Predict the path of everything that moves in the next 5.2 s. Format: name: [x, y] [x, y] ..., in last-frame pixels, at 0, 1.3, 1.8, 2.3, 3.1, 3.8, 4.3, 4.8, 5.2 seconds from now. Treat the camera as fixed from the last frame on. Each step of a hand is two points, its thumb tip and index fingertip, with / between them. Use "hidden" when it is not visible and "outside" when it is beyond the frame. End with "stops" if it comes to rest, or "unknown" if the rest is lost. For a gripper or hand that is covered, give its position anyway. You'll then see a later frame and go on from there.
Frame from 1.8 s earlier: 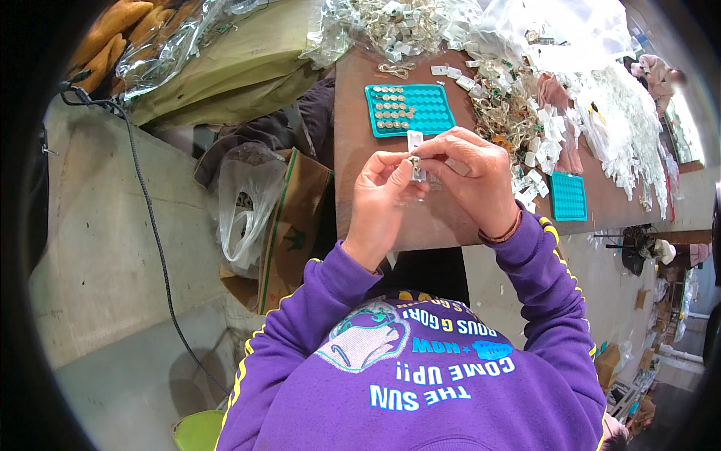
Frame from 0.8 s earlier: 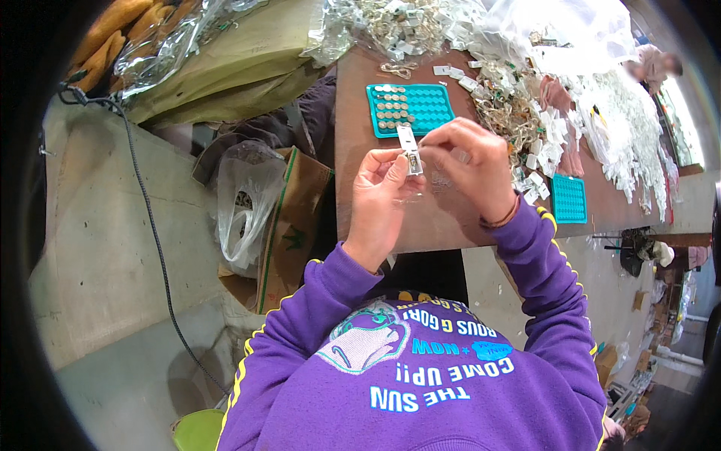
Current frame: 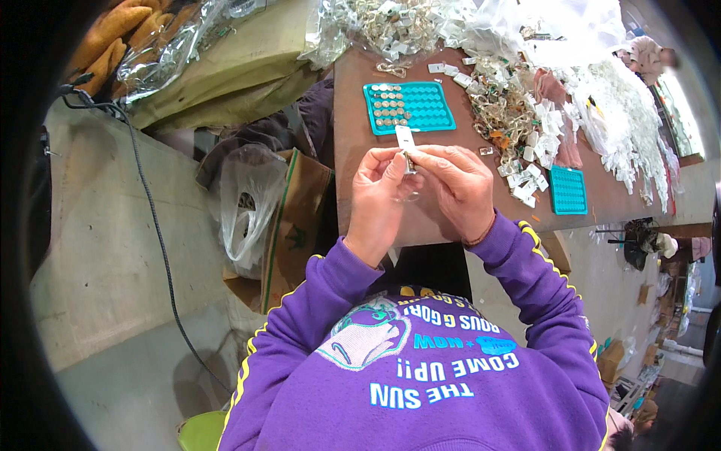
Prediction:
white plastic battery case with LED wire: [410, 161] [453, 191] [451, 193] [412, 169] [404, 171] [420, 170] [424, 174] [432, 187] [434, 187]
left hand: [395, 155]/[402, 152] [440, 191]/[446, 179] [433, 191]/[443, 182] [397, 173]/[401, 159] [393, 170]/[396, 160] [411, 167]/[414, 156] [415, 168]/[420, 157] [428, 173]/[430, 178] [427, 168]/[432, 174]
right hand: [422, 172]/[420, 153] [452, 205]/[457, 182] [447, 206]/[452, 186] [434, 160]/[436, 159] [419, 153]/[421, 149] [448, 150]/[446, 145] [448, 156]/[447, 151] [441, 178]/[436, 171] [446, 164]/[435, 166]

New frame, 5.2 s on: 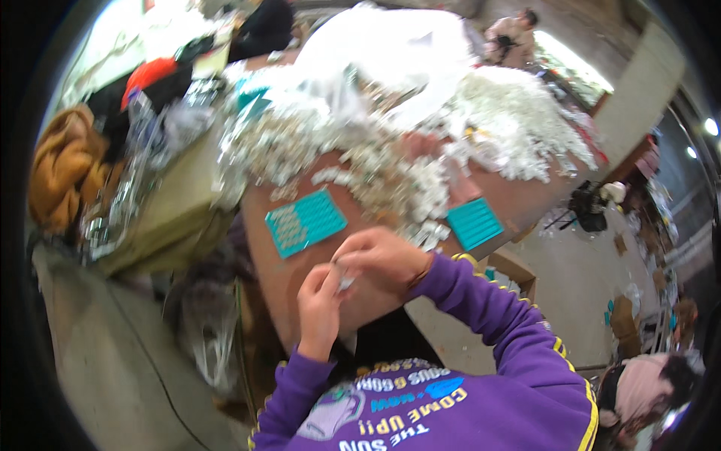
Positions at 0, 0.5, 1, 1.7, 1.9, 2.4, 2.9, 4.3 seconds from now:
small clear plastic tab: hidden [346, 263] [348, 264] [347, 265] [347, 263] [355, 255] [356, 250] [349, 262]
right hand: [342, 261]/[337, 264] [356, 260]/[346, 262] [357, 261]/[347, 264] [355, 260]/[348, 265] [354, 263]/[349, 265] [362, 252]/[362, 254] [366, 248]/[363, 243] [353, 262]/[353, 257]

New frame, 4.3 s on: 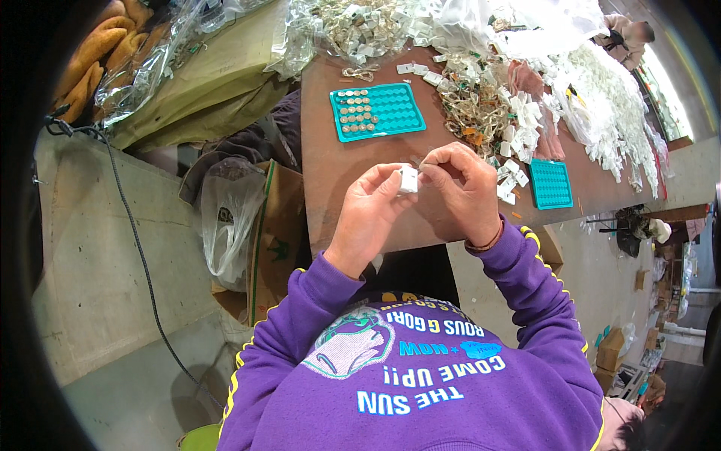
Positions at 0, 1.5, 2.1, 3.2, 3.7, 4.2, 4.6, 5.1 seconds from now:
white plastic battery case with LED wire: [408, 180] [405, 181] [337, 162] hidden hidden hidden hidden hidden
white hinged plastic battery case: [412, 69] [412, 69] [412, 69] [412, 69] [425, 66] [370, 132] [364, 180] [385, 194]
coiled LED wire with green circuit board: hidden hidden hidden hidden hidden hidden [477, 129] [477, 111]
left hand: [391, 174]/[403, 167] [391, 174]/[401, 168] [328, 162]/[342, 148] [371, 38]/[390, 9] [417, 67]/[419, 59] [363, 132]/[362, 124] [367, 180]/[364, 170] [377, 181]/[377, 152]
right hand: [425, 173]/[428, 166] [417, 180]/[420, 175] [414, 200]/[412, 191] [393, 214]/[399, 208] [398, 210]/[402, 205] [469, 159]/[463, 150] [474, 134]/[478, 120] [487, 106]/[479, 95]

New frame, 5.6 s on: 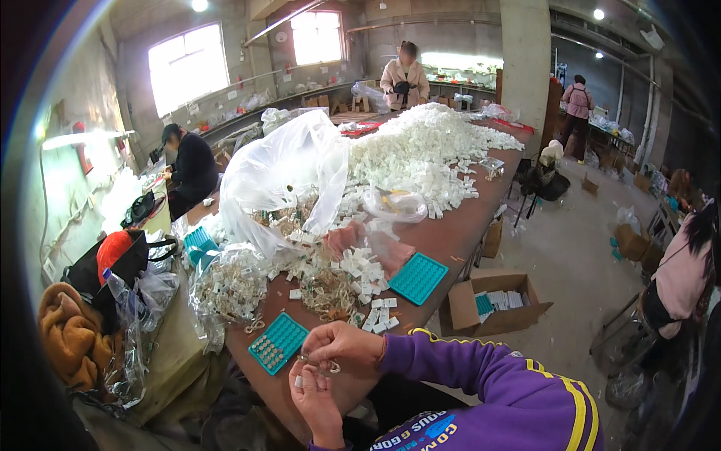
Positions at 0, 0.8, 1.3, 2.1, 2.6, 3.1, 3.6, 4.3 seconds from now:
white hinged plastic battery case: [300, 382] [296, 394] [303, 390] [309, 388] [317, 384] [309, 383] [326, 383] [309, 384]
coiled LED wire with green circuit board: [327, 364] [350, 385] [346, 375] [352, 374] [343, 372] [343, 387] [361, 404] [331, 391]
left hand: [306, 373]/[301, 363] [312, 379]/[314, 375] [315, 373]/[316, 362] [324, 372]/[324, 364] [314, 378]/[314, 363] [324, 387]/[311, 380] [340, 395]/[326, 393] [323, 388]/[313, 392]
right hand: [309, 357]/[303, 354] [334, 381]/[330, 383] [330, 360]/[323, 349] [332, 359]/[329, 357] [336, 368]/[331, 362] [326, 379]/[328, 381] [331, 386]/[337, 385] [338, 384]/[334, 380]

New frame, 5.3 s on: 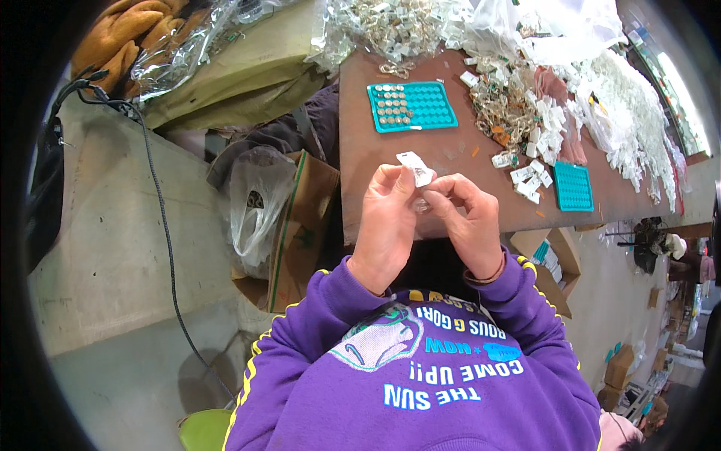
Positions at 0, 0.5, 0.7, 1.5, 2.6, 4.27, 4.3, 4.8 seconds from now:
white hinged plastic battery case: [417, 170] [390, 138] [394, 138] [402, 136] [403, 140] [438, 167] [438, 169] [438, 181]
coiled LED wire with green circuit board: [421, 204] [409, 190] [412, 186] [415, 182] [413, 187] [428, 211] [430, 213] [441, 215]
silver button cell battery: hidden [409, 116] [412, 109] [412, 132] [407, 147] [438, 171] [436, 174] hidden
left hand: [401, 167]/[408, 173] [381, 140]/[387, 140] [384, 139]/[386, 140] [392, 142]/[396, 138] [389, 142]/[395, 138] [417, 159]/[433, 154] [416, 158]/[434, 153] [421, 175]/[440, 169]
right hand: [428, 195]/[429, 185] [413, 114]/[416, 107] [415, 107]/[419, 102] [426, 133]/[423, 125] [418, 121]/[414, 97] [440, 159]/[440, 146] [441, 166]/[443, 147] [444, 199]/[443, 174]

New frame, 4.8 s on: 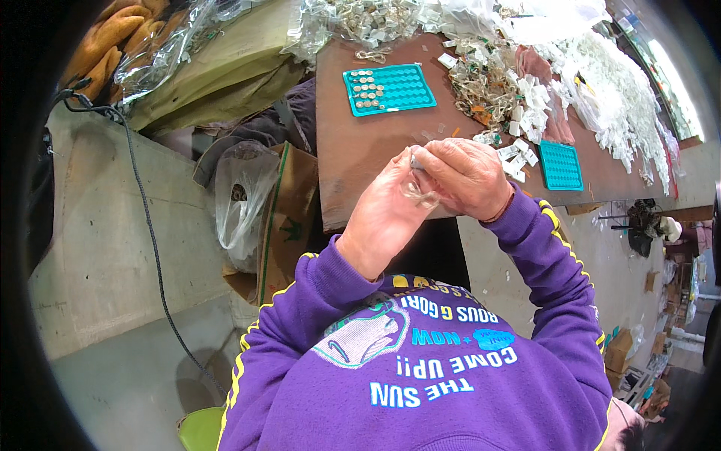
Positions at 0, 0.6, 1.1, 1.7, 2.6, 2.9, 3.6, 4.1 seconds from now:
white hinged plastic battery case: [416, 161] [396, 142] [389, 142] [412, 153] [415, 157] [415, 158] [414, 161] hidden
coiled LED wire with green circuit board: [420, 196] [404, 185] [397, 183] [413, 191] [408, 197] [406, 196] [402, 197] hidden
left hand: [399, 157]/[418, 149] [381, 141]/[389, 130] [373, 145]/[382, 127] [399, 148]/[407, 136] [399, 146]/[411, 141] [403, 148]/[413, 143] [406, 152]/[414, 150] [413, 49]/[423, 33]
right hand: [423, 179]/[419, 153] [451, 165]/[449, 157] [447, 155]/[441, 150] [448, 154]/[447, 148] [427, 153]/[431, 147] [425, 154]/[429, 150] [427, 154]/[431, 152] [483, 179]/[481, 178]

